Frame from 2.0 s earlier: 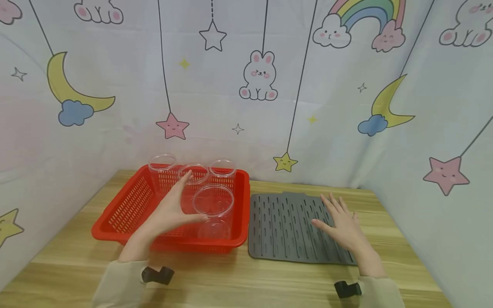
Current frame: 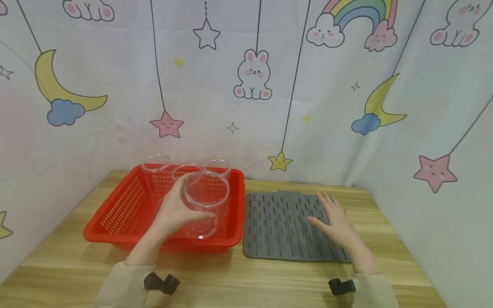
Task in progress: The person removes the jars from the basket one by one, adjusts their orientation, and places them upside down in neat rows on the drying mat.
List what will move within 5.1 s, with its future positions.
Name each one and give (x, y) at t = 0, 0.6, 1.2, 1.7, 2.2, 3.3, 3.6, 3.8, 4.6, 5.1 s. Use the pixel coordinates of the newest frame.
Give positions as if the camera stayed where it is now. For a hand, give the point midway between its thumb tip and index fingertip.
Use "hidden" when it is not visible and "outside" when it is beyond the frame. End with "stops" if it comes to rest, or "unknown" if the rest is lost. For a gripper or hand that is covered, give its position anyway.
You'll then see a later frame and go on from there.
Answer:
large wide clear plastic jar: (204, 204) (216, 183) (249, 189) (264, 189) (276, 197) (294, 192) (305, 187) (311, 184) (308, 184) (304, 187)
left hand: (202, 191) (218, 177) (264, 187) (285, 190) (295, 196) (306, 206) (297, 186) (287, 178) (275, 181) (275, 182)
right hand: (307, 203) (310, 201) (311, 200) (313, 197) (302, 198) (312, 195) (323, 193) (329, 192) (324, 192) (320, 193)

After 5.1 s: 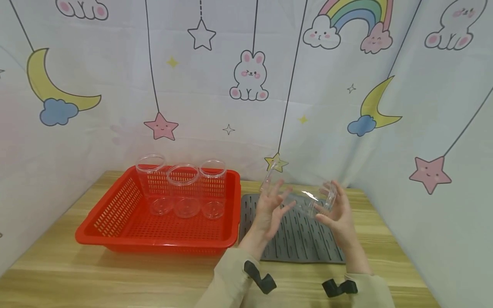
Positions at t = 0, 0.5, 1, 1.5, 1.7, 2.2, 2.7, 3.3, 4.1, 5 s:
large wide clear plastic jar: (300, 188) (299, 190) (306, 183) (309, 178) (309, 177) (315, 180) (315, 185) (322, 189) (325, 192) (325, 193)
left hand: (271, 183) (273, 181) (281, 176) (290, 169) (293, 169) (303, 173) (305, 177) (313, 181) (317, 183) (319, 181)
right hand: (316, 194) (316, 195) (321, 195) (331, 199) (335, 204) (336, 214) (336, 221) (336, 223) stops

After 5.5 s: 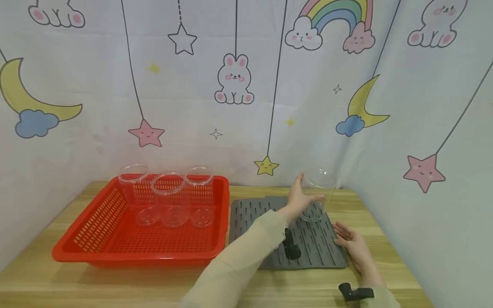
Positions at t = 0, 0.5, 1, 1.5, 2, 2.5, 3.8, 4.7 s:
tall slim clear plastic jar: (141, 194) (141, 194) (141, 194) (141, 194) (141, 194) (141, 194) (141, 196) (128, 185)
left hand: (307, 182) (308, 184) (305, 180) (293, 168) (239, 155) (171, 148) (132, 175) (124, 164)

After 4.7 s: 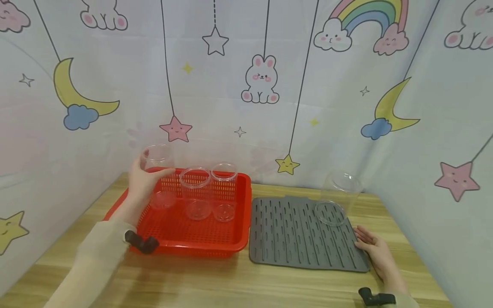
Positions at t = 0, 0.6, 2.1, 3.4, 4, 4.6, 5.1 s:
tall slim clear plastic jar: (160, 176) (171, 167) (241, 199) (271, 193) (276, 188) (268, 192) (271, 191)
left hand: (157, 157) (175, 148) (267, 197) (248, 177) (229, 169) (236, 172) (239, 174)
right hand: (349, 231) (353, 215) (287, 206) (296, 203) (303, 202) (294, 204) (296, 204)

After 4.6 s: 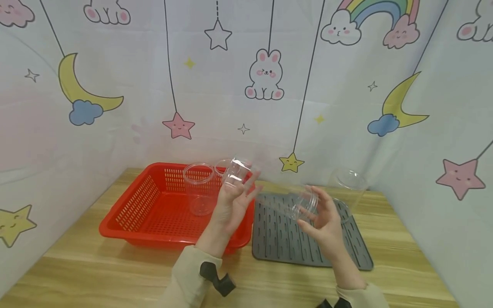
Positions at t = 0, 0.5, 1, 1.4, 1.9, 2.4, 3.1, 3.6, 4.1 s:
tall slim clear plastic jar: (271, 190) (275, 189) (283, 186) (291, 179) (302, 184) (306, 187) (310, 189) stops
left hand: (240, 169) (243, 171) (261, 169) (277, 166) (295, 173) (303, 176) (309, 176) (310, 174) (309, 172)
right hand: (298, 202) (300, 202) (311, 203) (332, 207) (358, 215) (360, 223) (358, 232) stops

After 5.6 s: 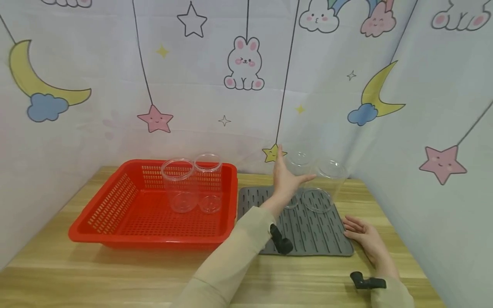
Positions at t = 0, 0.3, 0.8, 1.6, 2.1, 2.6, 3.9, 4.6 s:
medium clear plastic jar: (181, 186) (181, 186) (181, 186) (181, 186) (181, 186) (181, 187) (163, 167) (181, 157)
left hand: (292, 157) (290, 149) (259, 132) (173, 136) (172, 157) (172, 166) (161, 151) (187, 145)
right hand: (339, 220) (338, 221) (338, 220) (339, 221) (339, 221) (339, 221) (340, 217) (347, 191)

